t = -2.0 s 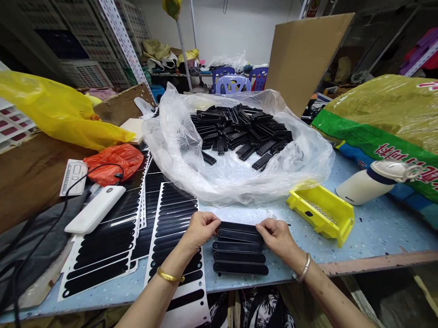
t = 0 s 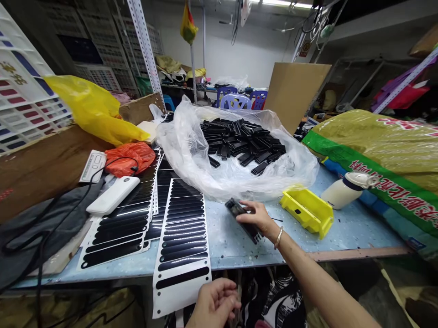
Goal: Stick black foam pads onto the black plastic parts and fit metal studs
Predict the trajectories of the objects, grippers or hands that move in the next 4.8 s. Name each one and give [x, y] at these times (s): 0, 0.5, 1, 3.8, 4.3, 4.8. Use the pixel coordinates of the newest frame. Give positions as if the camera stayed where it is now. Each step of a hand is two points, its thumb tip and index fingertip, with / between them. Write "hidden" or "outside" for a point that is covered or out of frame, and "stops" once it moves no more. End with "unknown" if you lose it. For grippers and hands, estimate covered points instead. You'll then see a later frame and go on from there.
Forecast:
bunch of padded black plastic parts: [244, 220] [285, 262] outside hidden hidden hidden
right hand: [238, 219]/[237, 207] [298, 250]/[284, 253] [292, 320]/[285, 323] unknown

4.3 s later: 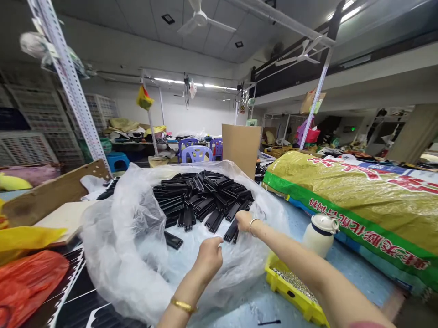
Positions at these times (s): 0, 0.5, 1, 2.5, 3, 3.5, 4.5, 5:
black perforated plastic part: hidden hidden [238, 232] [219, 242] outside outside outside outside
black perforated plastic part: hidden hidden [222, 239] [203, 242] [190, 264] outside outside outside
left hand: [218, 248]/[225, 243] [242, 238]/[238, 230] [213, 247]/[218, 242] [210, 257]/[203, 247] [199, 264]/[198, 260] outside outside/[215, 323] outside/[228, 327]
right hand: [234, 221]/[234, 217] [250, 216]/[254, 213] [244, 224]/[247, 222] [224, 246]/[223, 242] outside outside outside outside

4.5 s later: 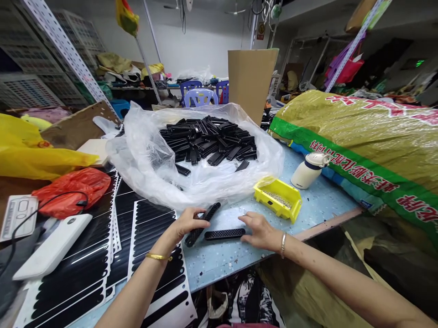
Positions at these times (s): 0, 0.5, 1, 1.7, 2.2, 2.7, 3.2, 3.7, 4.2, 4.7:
black perforated plastic part: [225, 234] [226, 228] [218, 219] [225, 190] [212, 202] [213, 203] [209, 210] stops
black perforated plastic part: [203, 224] [210, 218] [207, 222] [209, 210] [211, 216] [212, 215] [215, 218] [213, 222] [214, 216] [213, 222]
left hand: [209, 222]/[209, 212] [215, 224]/[217, 214] [215, 216]/[214, 219] [206, 220]/[205, 221] [202, 223]/[204, 219] [203, 220]/[197, 225] [201, 229]/[202, 221] [199, 227]/[197, 226] [198, 225]/[198, 211] [199, 232]/[198, 222]
right hand: [243, 240]/[238, 223] [240, 227]/[237, 217] [231, 218]/[224, 218] [236, 194]/[234, 194] [228, 207]/[223, 205] [234, 209]/[223, 204] [230, 214]/[234, 220] [230, 224]/[232, 218] [234, 218]/[231, 205] [241, 215]/[238, 206]

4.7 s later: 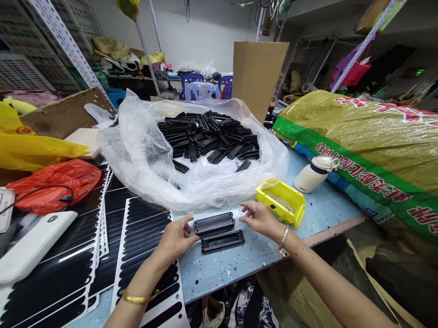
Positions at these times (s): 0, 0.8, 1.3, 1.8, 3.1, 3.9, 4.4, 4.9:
black perforated plastic part: [222, 241] [224, 242] [219, 252] [220, 251] [216, 237] stops
black perforated plastic part: [244, 166] [244, 166] [244, 166] [244, 166] [244, 166] [244, 166] [242, 163] [228, 178]
left hand: [196, 236]/[195, 225] [209, 245]/[203, 241] [202, 261]/[200, 253] [200, 262]/[208, 256] [196, 245]/[190, 221] [188, 248]/[188, 224] unknown
right hand: [242, 219]/[239, 209] [255, 227]/[253, 220] [242, 247]/[237, 237] [239, 240]/[238, 246] [235, 238]/[233, 215] [244, 174]/[240, 177] [238, 165]/[241, 163] [227, 180]/[226, 181]

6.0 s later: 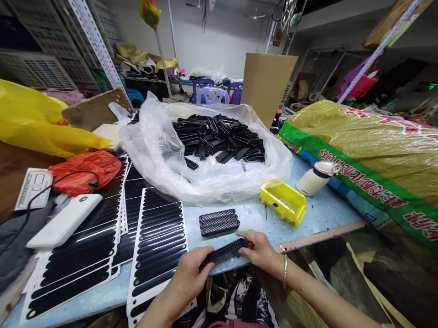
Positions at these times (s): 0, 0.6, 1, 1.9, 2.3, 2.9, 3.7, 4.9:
black perforated plastic part: [222, 252] [222, 234] stops
black perforated plastic part: hidden hidden hidden [181, 174] [181, 174] [187, 164] [221, 259] [224, 240]
left hand: [209, 260]/[216, 250] [203, 244]/[202, 247] [194, 225]/[192, 219] [185, 180]/[184, 175] [181, 179]/[186, 177] [191, 158]/[188, 161] [208, 266]/[206, 256] [198, 222]/[195, 208]
right hand: [241, 251]/[236, 238] [240, 235]/[236, 226] [241, 238]/[233, 222] [242, 226]/[238, 226] unknown

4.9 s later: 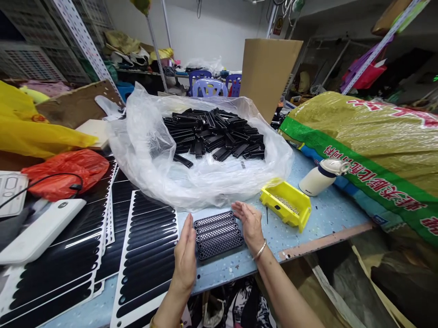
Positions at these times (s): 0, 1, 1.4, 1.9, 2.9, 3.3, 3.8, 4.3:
black perforated plastic part: [216, 227] [214, 227] [215, 225] [214, 226] [247, 220] stops
black perforated plastic part: [220, 251] [216, 250] [217, 249] [216, 250] [226, 244] stops
left hand: [192, 229]/[189, 213] [190, 226]/[191, 214] [191, 226]/[192, 214] [191, 227]/[193, 215] [240, 233]/[231, 216] [294, 206]/[289, 215] [284, 199]/[282, 206] [291, 211]/[283, 218]
right hand: [242, 203]/[235, 203] [239, 215]/[234, 214] [238, 217]/[231, 214] [237, 217]/[230, 213] [286, 196]/[282, 199] [269, 192]/[268, 195] [264, 196]/[270, 196] [273, 194]/[278, 199]

